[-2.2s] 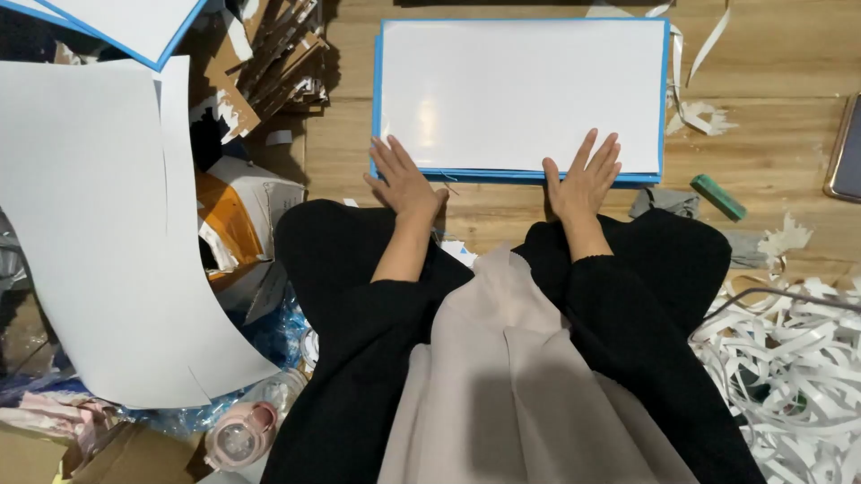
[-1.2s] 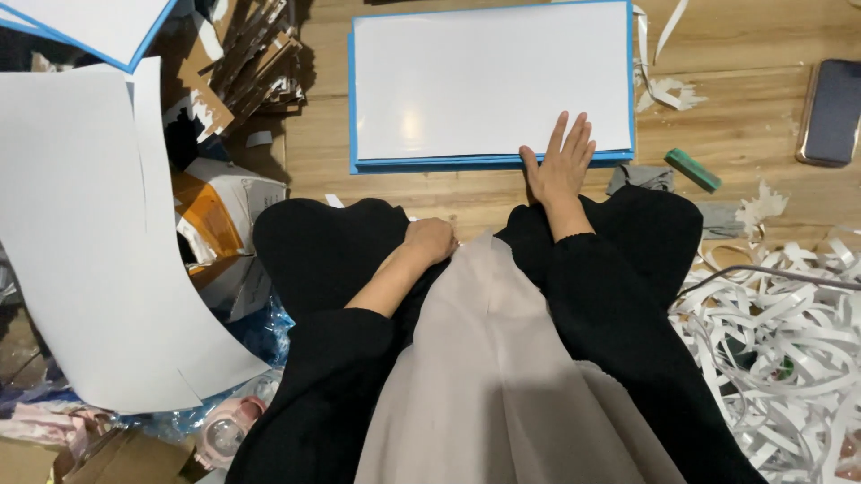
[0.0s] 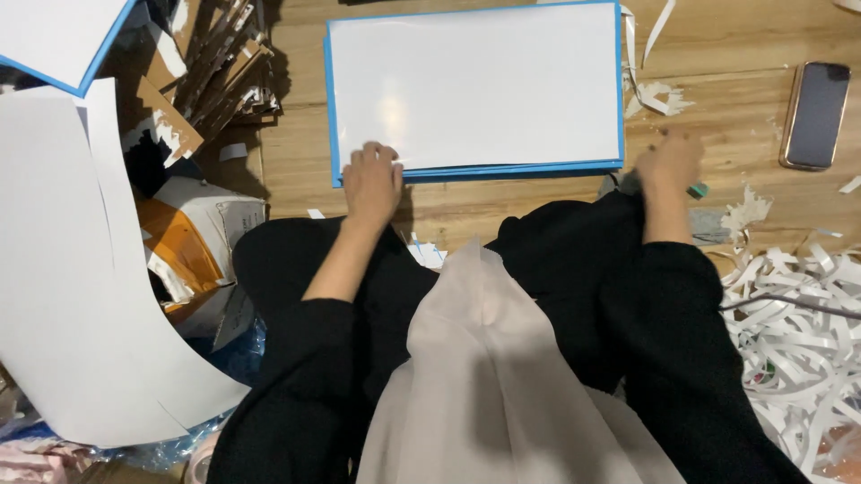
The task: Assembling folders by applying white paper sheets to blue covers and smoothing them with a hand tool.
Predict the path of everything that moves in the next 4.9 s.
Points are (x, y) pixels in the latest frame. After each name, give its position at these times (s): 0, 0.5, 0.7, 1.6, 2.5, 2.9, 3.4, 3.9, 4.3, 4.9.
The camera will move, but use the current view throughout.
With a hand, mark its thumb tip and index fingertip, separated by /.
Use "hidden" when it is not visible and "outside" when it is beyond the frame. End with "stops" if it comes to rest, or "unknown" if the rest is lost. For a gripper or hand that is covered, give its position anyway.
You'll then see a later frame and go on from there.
green smoothing tool: (691, 186) (664, 162) (691, 130) (603, 139) (619, 127) (349, 123) outside outside outside outside
left hand: (398, 168)/(393, 161) (352, 166)/(320, 114) (353, 170)/(320, 118) (358, 168)/(333, 137) (370, 178)/(369, 128) (445, 202)/(443, 188) (450, 204)/(452, 177) (457, 201)/(440, 178) (470, 190)/(424, 149) (432, 139)/(408, 96)
right hand: (648, 151)/(663, 131) (661, 183)/(679, 161) (696, 143)/(712, 137) (604, 149)/(625, 131) (618, 138)/(663, 117) (373, 148)/(367, 140) (335, 25)/(328, 14) (332, 30)/(330, 20) (375, 20)/(373, 4) (506, 36)/(517, 18)

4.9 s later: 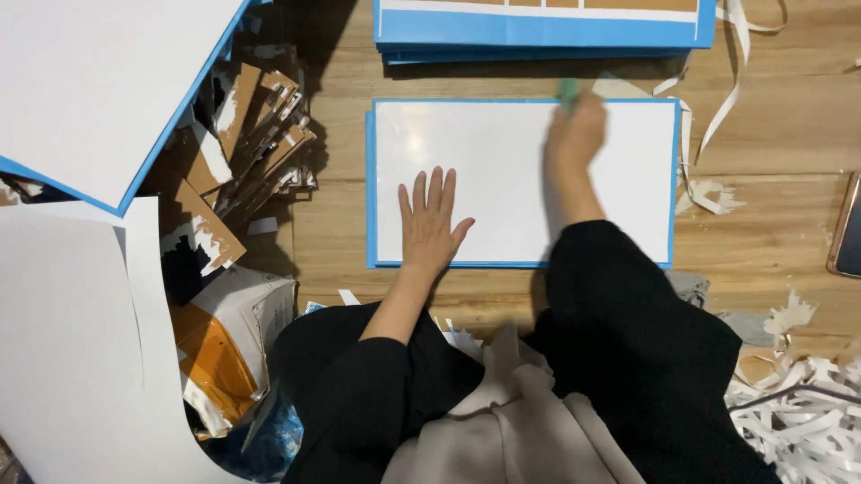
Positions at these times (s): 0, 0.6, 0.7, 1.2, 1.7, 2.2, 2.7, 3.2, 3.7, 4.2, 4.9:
green smoothing tool: (570, 97) (445, 94) (541, 96) (459, 134) (677, 131) (483, 184) (655, 138) (645, 260) (447, 242) (659, 221) (387, 242)
left hand: (473, 220)/(451, 174) (465, 215)/(438, 168) (463, 216)/(437, 170) (462, 220)/(436, 174) (461, 219)/(432, 174) (458, 220)/(429, 175) (460, 222)/(432, 175) (458, 221)/(428, 174) (437, 203)/(417, 172) (422, 187)/(417, 177) (403, 162)/(400, 157)
right hand: (560, 112)/(575, 97) (454, 107)/(452, 93) (542, 107)/(548, 94) (458, 149)/(464, 138) (669, 141)/(687, 133) (484, 195)/(490, 182) (655, 148)/(667, 133) (654, 275)/(654, 254) (448, 258)/(455, 246) (648, 227)/(662, 228) (396, 253)/(397, 248)

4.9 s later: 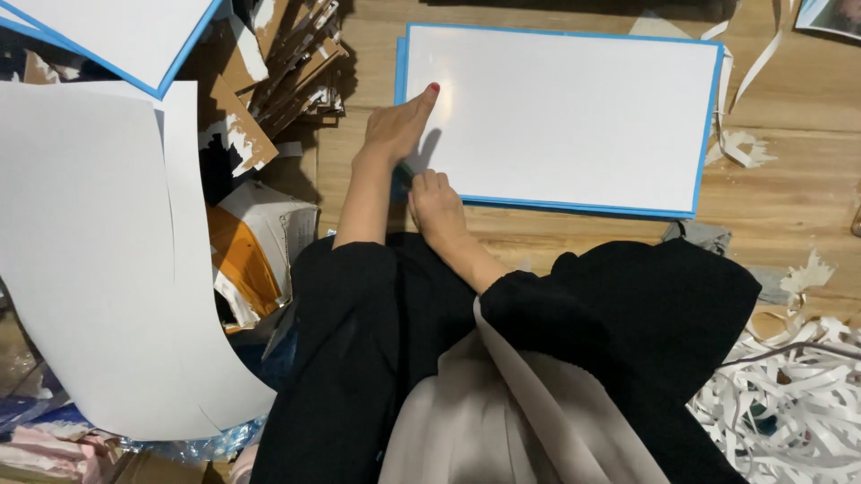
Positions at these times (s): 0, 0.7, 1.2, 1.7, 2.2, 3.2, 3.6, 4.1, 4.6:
green smoothing tool: (408, 179) (411, 151) (410, 147) (409, 144) (431, 27) (592, 122) (622, 198) (701, 203) (734, 207)
gray cloth: (697, 237) (697, 237) (697, 237) (697, 237) (697, 237) (697, 237) (697, 237) (697, 237) (670, 250)
left hand: (432, 88)/(426, 94) (464, 70)/(424, 115) (444, 85)/(422, 89) (456, 207)/(444, 178) (457, 202)/(465, 163) (452, 182)/(459, 132) (459, 204)/(446, 135) (456, 200)/(441, 141) (449, 202)/(438, 143)
right hand: (415, 191)/(417, 186) (411, 170)/(412, 169) (410, 221)/(409, 208) (420, 149)/(414, 135) (438, 41)/(443, 30) (585, 134)/(598, 126) (612, 206)/(629, 201) (691, 210)/(708, 213) (683, 246)/(706, 236)

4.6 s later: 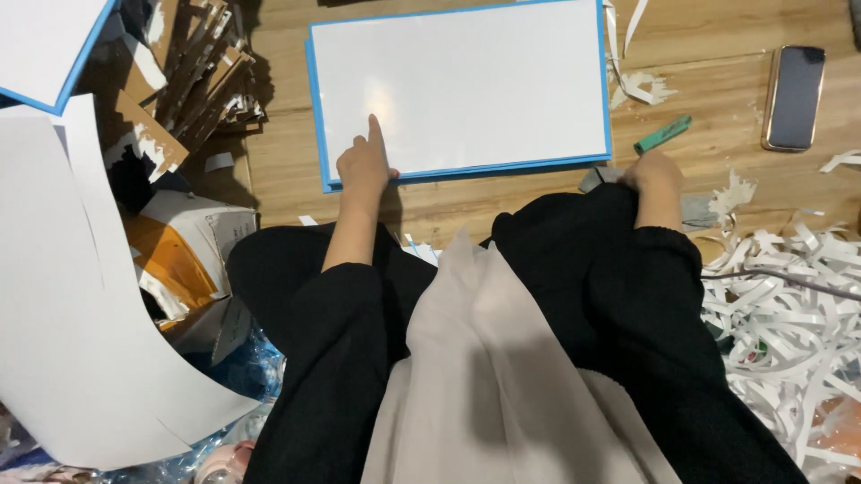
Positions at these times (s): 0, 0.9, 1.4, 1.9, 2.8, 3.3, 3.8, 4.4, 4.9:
gray cloth: (604, 177) (515, 124) (505, 87) (505, 141) (480, 159) (479, 142) (461, 24) (485, 108) (491, 78)
left hand: (393, 172)/(372, 118) (428, 155)/(392, 108) (428, 158)/(393, 111) (428, 157)/(393, 111) (413, 151)/(386, 112) (421, 159)/(391, 115) stops
right hand: (623, 180)/(642, 167) (464, 96)/(468, 91) (461, 74)/(467, 73) (449, 117)/(454, 114) (430, 163)/(431, 168) (483, 137)/(488, 133) (474, 6)/(470, 6) (499, 68)/(491, 69) (492, 39)/(493, 39)

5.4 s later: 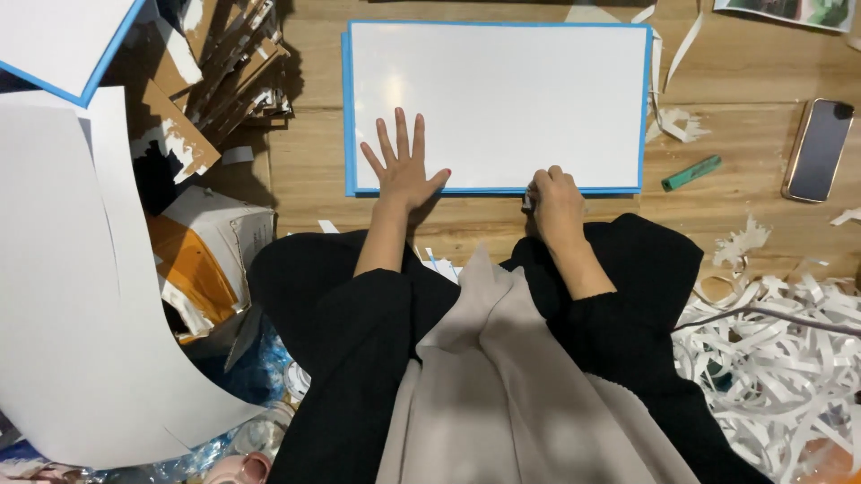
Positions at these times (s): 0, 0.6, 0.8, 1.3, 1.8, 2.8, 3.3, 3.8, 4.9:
gray cloth: (531, 202) (531, 136) (504, 93) (355, 63) (619, 86) (634, 144) (641, 89) (627, 184) (616, 215)
left hand: (444, 169)/(418, 117) (447, 170)/(417, 116) (451, 185)/(413, 117) (447, 187)/(409, 135) (449, 195)/(404, 129) (447, 196)/(402, 129) (448, 197)/(404, 129) (450, 183)/(408, 116) (413, 188)/(375, 135)
right hand: (537, 192)/(538, 191) (524, 122)/(541, 83) (497, 68)/(512, 24) (351, 73)/(348, 26) (618, 71)/(647, 34) (649, 105)/(648, 103) (659, 43)/(654, 36) (641, 184)/(636, 179) (634, 194)/(638, 192)

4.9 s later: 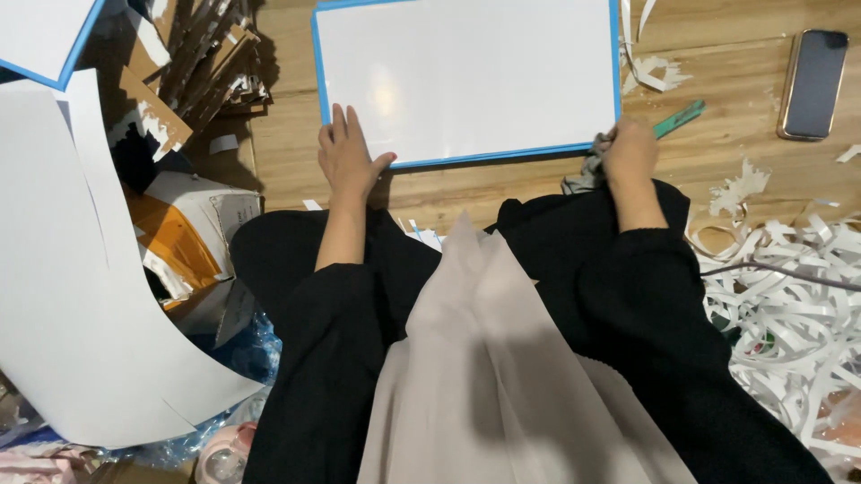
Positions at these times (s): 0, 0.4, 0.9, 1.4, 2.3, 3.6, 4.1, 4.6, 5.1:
blue folder cover with white lining: (467, 75) (463, 75) (466, 73) (465, 71) (464, 69) hidden outside outside outside
left hand: (392, 158)/(351, 111) (346, 147)/(323, 136) (335, 138)/(323, 134) (326, 132)/(325, 126) (327, 133)/(318, 125) unknown
right hand: (608, 142)/(611, 138) (622, 133)/(613, 124) (624, 123)/(618, 128) (617, 128)/(628, 119) (622, 127)/(624, 116) outside outside outside (363, 59)/(374, 57)

